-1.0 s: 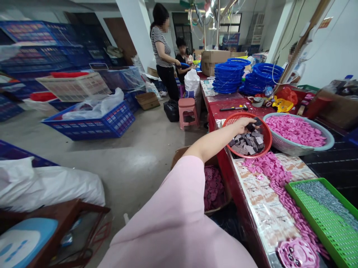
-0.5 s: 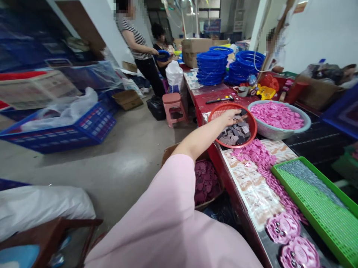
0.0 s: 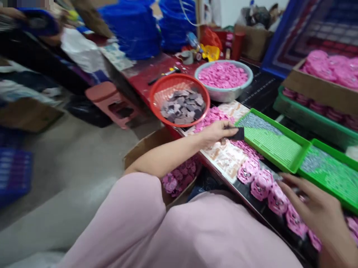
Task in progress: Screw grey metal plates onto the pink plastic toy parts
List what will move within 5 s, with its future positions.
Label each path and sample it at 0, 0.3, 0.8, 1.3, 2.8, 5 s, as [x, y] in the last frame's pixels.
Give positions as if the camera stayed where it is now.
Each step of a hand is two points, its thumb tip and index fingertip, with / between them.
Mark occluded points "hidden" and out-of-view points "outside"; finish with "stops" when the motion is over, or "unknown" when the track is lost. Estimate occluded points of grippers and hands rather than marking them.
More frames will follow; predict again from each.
left hand: [239, 129]/[234, 129] [268, 164]/[259, 163] [274, 173]/[269, 174] [260, 176]/[263, 174] [254, 173]/[256, 170] [271, 210]/[270, 198]

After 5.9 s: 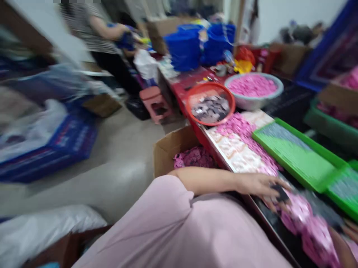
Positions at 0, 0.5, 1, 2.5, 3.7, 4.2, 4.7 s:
light grey metal plate: hidden hidden [278, 217] [326, 256] hidden outside hidden
dark grey metal plate: hidden hidden [299, 218] [317, 241] [317, 241] [317, 241] hidden
pink plastic toy part: [354, 258] [354, 258] [354, 258] [354, 258] [354, 258] [354, 258] [351, 265]
left hand: [286, 203]/[295, 199] [284, 202]/[268, 206] [305, 221]/[291, 232] [332, 256]/[315, 252] [274, 142]/[271, 146] [264, 151]/[271, 146] outside/[341, 260]

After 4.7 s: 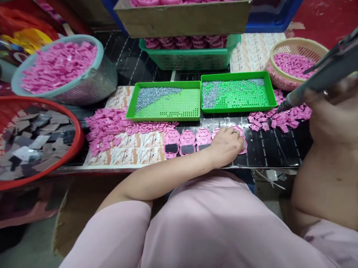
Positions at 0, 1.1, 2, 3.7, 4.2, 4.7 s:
grey electric screwdriver: hidden [306, 49] [311, 81] hidden [307, 69] [284, 52]
pink plastic toy part: [241, 140] [238, 129] stops
left hand: [244, 147]/[238, 142] [237, 137]/[234, 136] stops

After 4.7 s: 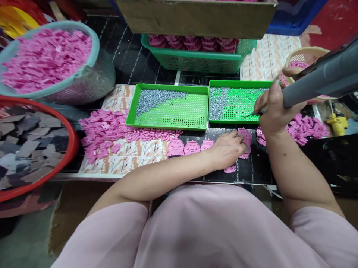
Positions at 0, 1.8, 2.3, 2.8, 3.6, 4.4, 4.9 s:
grey electric screwdriver: [316, 82] [332, 153] [326, 151] [316, 77] hidden hidden [326, 94]
right hand: [271, 81]/[285, 75] [290, 139]/[285, 146] [276, 140]/[287, 130] [273, 77]/[284, 64] unknown

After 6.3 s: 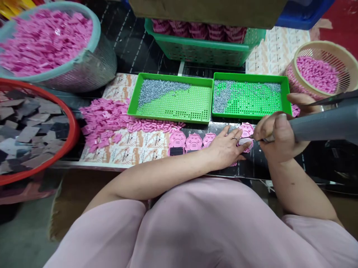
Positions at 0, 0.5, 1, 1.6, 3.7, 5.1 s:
grey electric screwdriver: [322, 125] [320, 123] [328, 132] [339, 142] [309, 128] hidden
dark grey metal plate: hidden hidden hidden [230, 156] hidden [232, 144]
left hand: [245, 158]/[250, 142] [247, 159]/[250, 143] [237, 160]/[232, 150] [229, 158]/[228, 150] [229, 145]/[227, 141] [230, 146]/[227, 142]
right hand: [273, 119]/[293, 100] [266, 118]/[282, 101] unknown

